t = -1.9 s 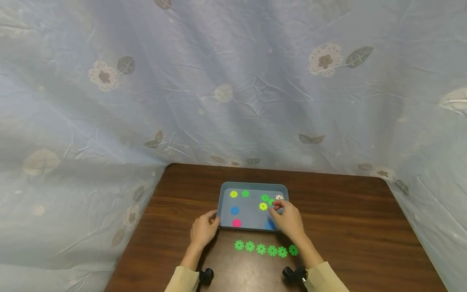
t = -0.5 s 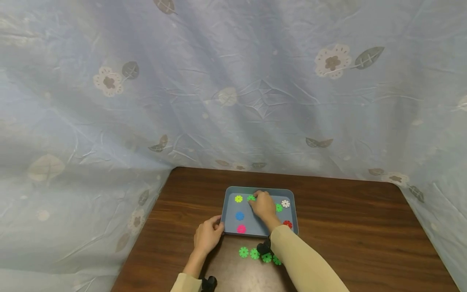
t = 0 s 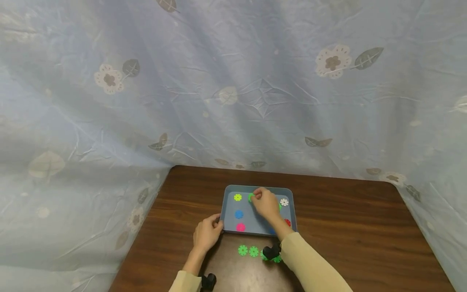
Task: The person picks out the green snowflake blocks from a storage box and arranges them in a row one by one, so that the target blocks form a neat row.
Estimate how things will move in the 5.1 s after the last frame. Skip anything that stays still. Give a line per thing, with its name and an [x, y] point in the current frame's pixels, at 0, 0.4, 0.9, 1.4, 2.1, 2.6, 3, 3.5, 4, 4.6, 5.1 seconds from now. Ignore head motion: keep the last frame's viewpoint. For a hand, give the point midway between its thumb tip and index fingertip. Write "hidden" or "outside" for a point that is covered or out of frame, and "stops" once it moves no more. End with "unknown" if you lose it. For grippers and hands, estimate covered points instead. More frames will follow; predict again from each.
green snowflake block: [252, 197] [265, 202] [303, 226] [325, 255] [325, 260] stops
green snowflake block: [270, 201] [270, 201] [270, 201] [270, 201] [270, 201] [270, 201] [270, 201] [270, 201] [270, 201] [271, 200] [285, 202]
right hand: [252, 195] [266, 201] [305, 224] [325, 252] [325, 255] [305, 227] [280, 203] [268, 196] [269, 199] [269, 198] [284, 199]

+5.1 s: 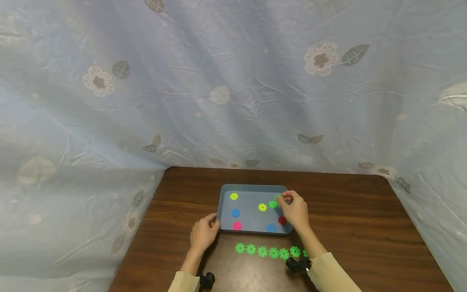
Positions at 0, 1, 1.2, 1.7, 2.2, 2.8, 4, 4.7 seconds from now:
green snowflake block: [279, 199] [336, 247] [337, 255] [333, 257] stops
right hand: [279, 196] [336, 242] [336, 250] [332, 252] [327, 242] [285, 205] [274, 203] [275, 201]

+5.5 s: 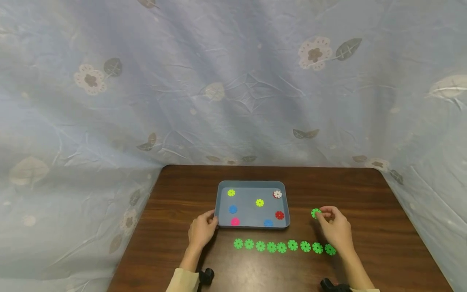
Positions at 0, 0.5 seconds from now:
green snowflake block: [316, 213] [341, 238]
right hand: [316, 210] [342, 234]

